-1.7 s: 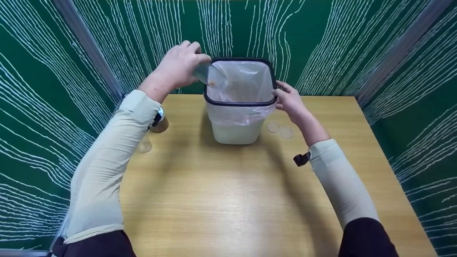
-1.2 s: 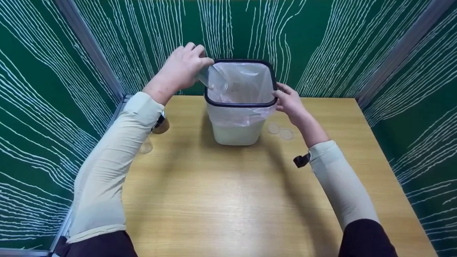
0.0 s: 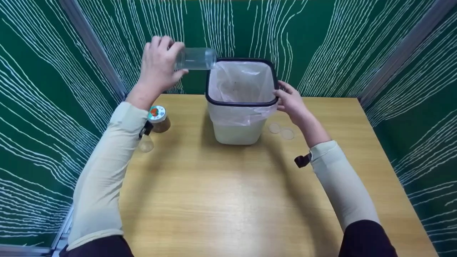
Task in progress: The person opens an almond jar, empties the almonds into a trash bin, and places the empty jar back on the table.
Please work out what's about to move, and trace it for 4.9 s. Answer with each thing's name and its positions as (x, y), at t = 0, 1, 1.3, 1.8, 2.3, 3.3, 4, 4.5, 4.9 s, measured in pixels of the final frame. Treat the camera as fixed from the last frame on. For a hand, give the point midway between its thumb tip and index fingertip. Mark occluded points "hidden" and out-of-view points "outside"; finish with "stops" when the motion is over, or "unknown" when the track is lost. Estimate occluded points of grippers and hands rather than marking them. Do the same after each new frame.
tall clear plastic jar: (194, 59) (139, 73) (124, 84) (118, 105) (118, 125) (125, 144) (136, 150) stops
left hand: (196, 56) (152, 75) (138, 86) (131, 106) (131, 124) (140, 147) (150, 151) stops
right hand: (287, 84) (303, 115) (307, 121) (307, 131) (305, 137) (295, 139) (288, 138) (285, 142) (286, 144)

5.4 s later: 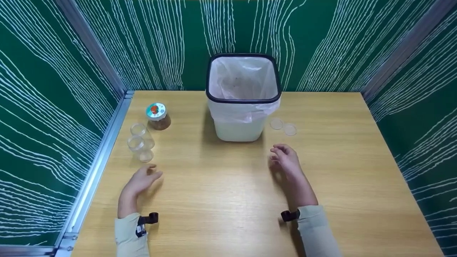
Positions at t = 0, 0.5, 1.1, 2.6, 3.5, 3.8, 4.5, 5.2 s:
clear jar of almonds: (159, 119) (159, 119) (159, 119) (159, 118) (162, 119) (166, 119) (172, 129) (182, 143)
jar lid with teal and white label: (156, 111) (156, 111) (156, 111) (156, 111) (160, 111) (164, 112) (171, 122) (181, 135)
left hand: (168, 166) (189, 153) (179, 134) (167, 119) (171, 120) (176, 120) (182, 128) (193, 141)
right hand: (282, 147) (269, 149) (255, 157) (254, 168) (257, 167) (261, 166) stops

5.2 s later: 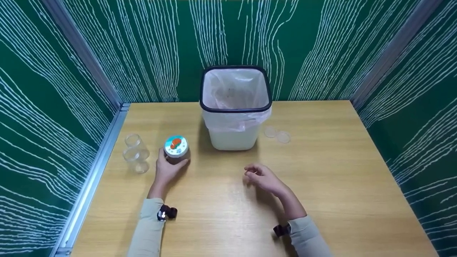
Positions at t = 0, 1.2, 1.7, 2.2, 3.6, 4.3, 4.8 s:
clear jar of almonds: (177, 153) (207, 165) (215, 166) (220, 170) (233, 170) (230, 171) (229, 173)
jar lid with teal and white label: (176, 146) (212, 160) (223, 162) (228, 166) (245, 167) stops
left hand: (188, 151) (217, 164) (226, 166) (230, 169) (245, 170) (240, 169) (240, 173)
right hand: (255, 170) (254, 169) (253, 166) (253, 164) (250, 165) (249, 160) (249, 166)

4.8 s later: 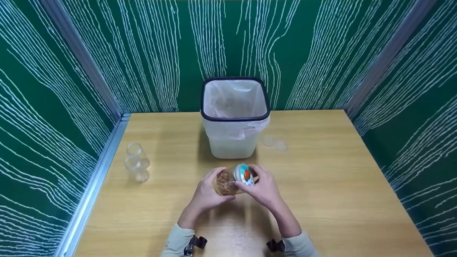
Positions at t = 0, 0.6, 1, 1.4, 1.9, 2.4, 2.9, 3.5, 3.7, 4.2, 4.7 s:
jar lid with teal and white label: (244, 176) (244, 177) (243, 176) (246, 178) (245, 181) (244, 180) (241, 183) stops
right hand: (249, 173) (249, 175) (248, 175) (249, 177) (249, 178) (254, 175) (249, 180) (251, 175) (253, 176) (250, 183) (253, 175)

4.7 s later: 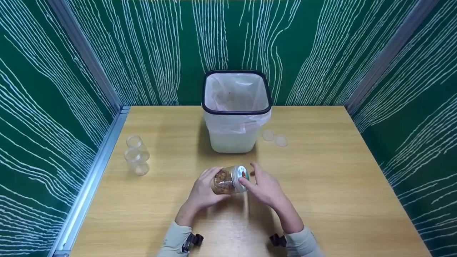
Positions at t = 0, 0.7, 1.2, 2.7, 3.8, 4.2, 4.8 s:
jar lid with teal and white label: (241, 178) (243, 181) (242, 180) (244, 182) (252, 185) (259, 175) (265, 169)
right hand: (253, 169) (250, 178) (253, 171) (250, 174) (261, 181) (266, 172) (273, 165)

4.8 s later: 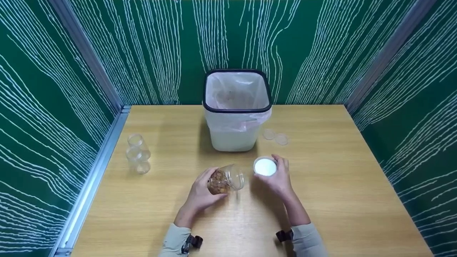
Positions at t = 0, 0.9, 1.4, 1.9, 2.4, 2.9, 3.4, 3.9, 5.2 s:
jar lid with teal and white label: (266, 167) (272, 150) (270, 145) (269, 147) (269, 148) stops
right hand: (273, 164) (280, 147) (280, 143) (278, 145) (279, 147) (279, 143) (291, 117) (290, 99) (279, 90)

